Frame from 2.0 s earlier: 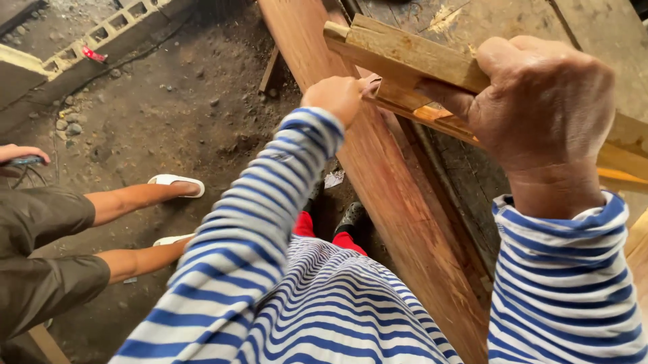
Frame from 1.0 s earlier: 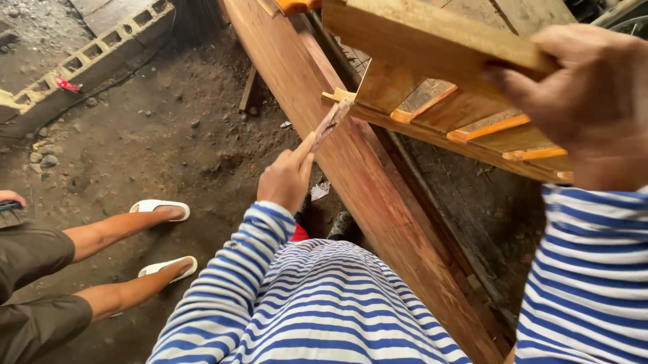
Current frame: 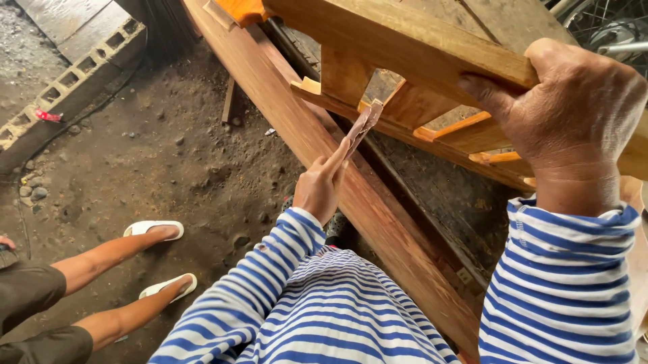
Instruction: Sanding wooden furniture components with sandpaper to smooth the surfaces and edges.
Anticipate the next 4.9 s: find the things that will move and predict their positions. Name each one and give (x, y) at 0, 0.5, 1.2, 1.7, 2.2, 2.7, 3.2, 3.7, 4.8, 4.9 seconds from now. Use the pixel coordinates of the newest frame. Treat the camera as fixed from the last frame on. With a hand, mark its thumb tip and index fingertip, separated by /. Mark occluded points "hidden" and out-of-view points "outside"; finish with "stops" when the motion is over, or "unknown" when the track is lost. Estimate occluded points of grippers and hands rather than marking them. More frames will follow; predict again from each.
slatted wooden panel: (466, 103) (460, 96) (461, 106) (460, 98) (465, 89) (465, 90) (463, 96) (468, 81) stops
folded reddish sandpaper: (360, 129) (355, 134) (366, 119) (368, 118) (373, 106) (372, 109) (376, 105) (385, 92) (370, 114) (370, 114)
left hand: (343, 164)/(346, 139) (339, 148)/(350, 138) (354, 144)/(358, 119) (358, 141)/(361, 115) (359, 134)/(373, 96) (354, 135)/(372, 100) (365, 125)/(373, 96) (376, 117)/(381, 85) (358, 135)/(362, 123) (361, 141)/(362, 123)
right hand: (454, 75)/(544, 96) (466, 68)/(552, 91) (446, 74)/(534, 99) (444, 69)/(537, 94) (456, 53)/(542, 80) (451, 52)/(540, 81) (446, 51)/(536, 73) (464, 42)/(551, 72) stops

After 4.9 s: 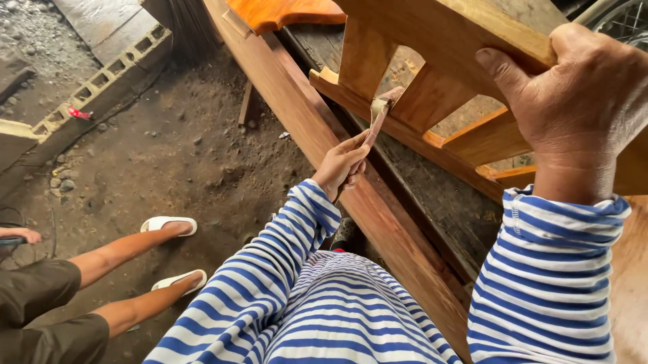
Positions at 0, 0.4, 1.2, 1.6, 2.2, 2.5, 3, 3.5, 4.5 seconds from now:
slatted wooden panel: (476, 89) (475, 89) (470, 99) (468, 100) (463, 110) (463, 106) (464, 106) (460, 108) (459, 97)
folded reddish sandpaper: (377, 121) (373, 126) (379, 116) (381, 107) (390, 91) (382, 110) (387, 94) (381, 93) (326, 146)
left hand: (367, 147)/(369, 130) (359, 152)/(358, 146) (372, 134)/(364, 149) (366, 122)/(368, 145) (377, 131)/(373, 131) (370, 130)/(370, 149) (380, 107)/(387, 99) (378, 107)/(388, 129) (305, 167)/(300, 159)
right hand: (474, 48)/(562, 83) (479, 50)/(565, 84) (462, 57)/(551, 96) (457, 62)/(552, 97) (465, 76)/(545, 107) (463, 72)/(543, 103) (463, 80)/(539, 103) (449, 71)/(536, 101) (491, 104)/(555, 80)

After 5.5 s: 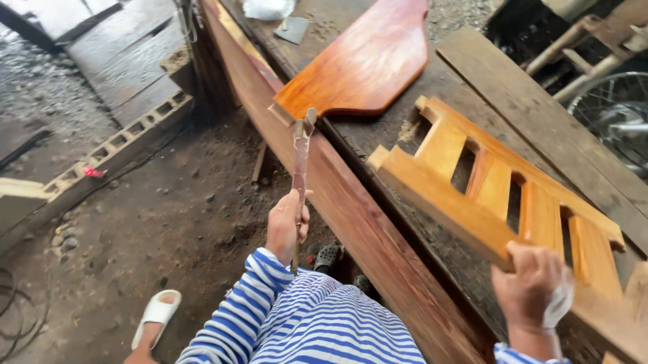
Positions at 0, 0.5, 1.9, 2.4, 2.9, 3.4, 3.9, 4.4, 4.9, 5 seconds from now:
slatted wooden panel: (511, 202) (491, 208) (478, 207) stops
folded reddish sandpaper: (301, 162) (308, 215) (491, 284) (485, 348) outside outside outside outside outside outside
thin flat wooden stick: (299, 197) (304, 249) (450, 286) (414, 335) outside outside (449, 352) (461, 338) (460, 312) (464, 312)
left hand: (294, 192)/(312, 194) (297, 237)/(322, 237) (450, 294)/(451, 281) (449, 324)/(433, 340) outside outside (434, 353)/(417, 360) (448, 339)/(430, 348) (448, 315)/(433, 329) (451, 317)/(437, 331)
right hand: (504, 257)/(514, 249) (454, 270)/(463, 258) (478, 290)/(474, 286) (477, 356)/(469, 348) outside outside outside outside outside outside

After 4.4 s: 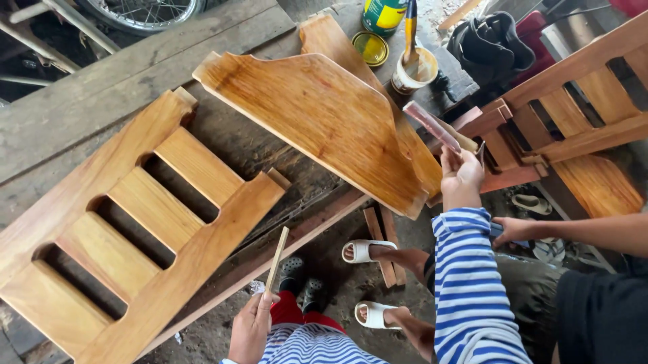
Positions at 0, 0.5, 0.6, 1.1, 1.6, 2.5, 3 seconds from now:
folded reddish sandpaper: (440, 129) (427, 110) (416, 104) stops
thin flat wooden stick: (273, 271) (251, 263) (251, 261) (272, 219) (294, 233) (233, 199) (227, 216)
left hand: (266, 294)/(280, 304) (247, 285)/(264, 296) (248, 283)/(266, 293) (266, 244)/(282, 248) (299, 261)/(315, 262) (237, 243)/(236, 238) (246, 260)/(237, 254)
right hand: (462, 150)/(460, 147) (446, 115)/(451, 114) (439, 114)/(449, 112) (453, 173)/(446, 170) (524, 235)/(504, 251) (641, 217)/outside outside/(619, 222)

